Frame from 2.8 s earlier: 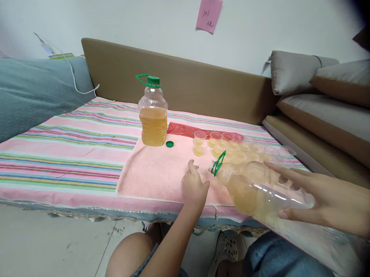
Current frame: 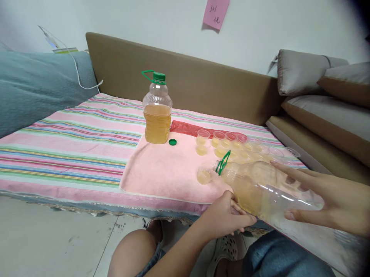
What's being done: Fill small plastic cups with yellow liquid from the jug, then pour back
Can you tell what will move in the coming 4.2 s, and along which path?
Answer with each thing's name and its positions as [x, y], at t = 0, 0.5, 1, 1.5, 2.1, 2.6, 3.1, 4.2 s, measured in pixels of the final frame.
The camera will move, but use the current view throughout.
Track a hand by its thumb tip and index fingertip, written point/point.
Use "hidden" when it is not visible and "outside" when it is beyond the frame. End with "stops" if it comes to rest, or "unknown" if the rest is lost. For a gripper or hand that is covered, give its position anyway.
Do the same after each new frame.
clear plastic jug with green handle, uncapped: [277, 196] [278, 196] [277, 196] [277, 196] [277, 196] [279, 193] [302, 195] [152, 133]
left hand: [263, 223]/[245, 208] [264, 222]/[245, 207] [263, 224]/[246, 208] [262, 223]/[245, 208] [263, 223]/[245, 207] [254, 212]/[241, 202] [204, 170]/[203, 167] [196, 199]/[190, 193]

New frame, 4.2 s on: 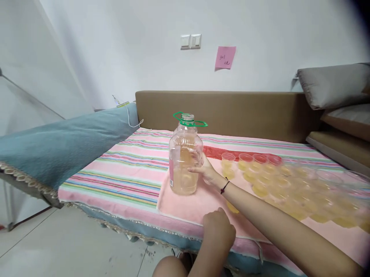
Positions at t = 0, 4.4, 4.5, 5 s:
left hand: [230, 225]/[223, 219] [238, 179]/[223, 166] [241, 176]/[230, 168] [264, 190]/[258, 190]

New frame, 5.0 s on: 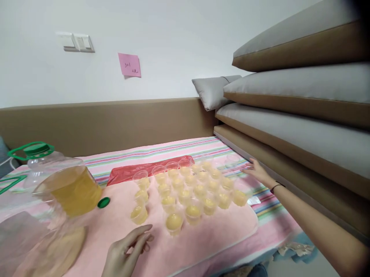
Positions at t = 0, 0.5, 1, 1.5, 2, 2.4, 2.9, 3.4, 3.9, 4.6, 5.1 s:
clear plastic jug with green handle, uncapped: [32, 239] [32, 239] [32, 239] [32, 239] [32, 239] [32, 239] [32, 239] [32, 239] [24, 246] [66, 274] outside
small clear plastic cup: hidden [240, 162] [221, 174] [134, 255] [132, 260] [134, 260] [135, 257] [118, 273] stops
left hand: [147, 235]/[150, 230] [154, 233]/[155, 234] [98, 236]/[105, 229] outside/[23, 276] outside outside outside outside outside outside/[17, 270] outside
right hand: [240, 169]/[248, 158] [232, 161]/[245, 150] [221, 187]/[235, 146] [129, 270]/[146, 220] [130, 269]/[148, 222] [131, 275]/[147, 224] [132, 271]/[147, 224] outside/[132, 231] outside/[33, 218] outside/[64, 214] outside/[198, 246]

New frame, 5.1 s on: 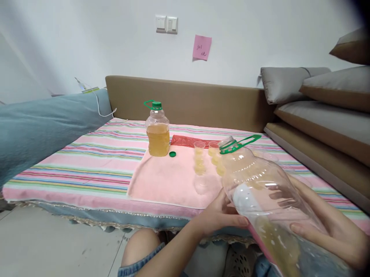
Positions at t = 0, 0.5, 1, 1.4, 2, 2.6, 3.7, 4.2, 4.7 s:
clear plastic jug with green handle, uncapped: [275, 212] [289, 213] [280, 214] [276, 207] [271, 201] [265, 197] [262, 195] stops
left hand: [250, 227]/[244, 185] [249, 211]/[243, 199] [235, 194]/[238, 197] [234, 194]/[239, 198] [231, 193]/[238, 197] [228, 193]/[238, 194] stops
right hand: [284, 219]/[281, 175] [298, 227]/[291, 182] [286, 224]/[274, 180] [283, 219]/[268, 176] [277, 215]/[261, 171] [273, 211]/[255, 169] [271, 209]/[253, 168] stops

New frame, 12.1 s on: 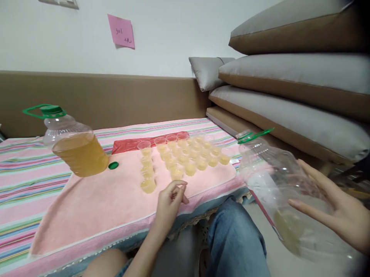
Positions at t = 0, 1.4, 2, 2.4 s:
clear plastic jug with green handle, uncapped: [292, 200] [257, 175] [261, 173] [261, 172]
left hand: [185, 185]/[187, 186] [225, 189]/[224, 171] stops
right hand: [286, 195]/[294, 160] [255, 175]/[246, 147] [252, 173]/[243, 145] [249, 171]/[241, 144]

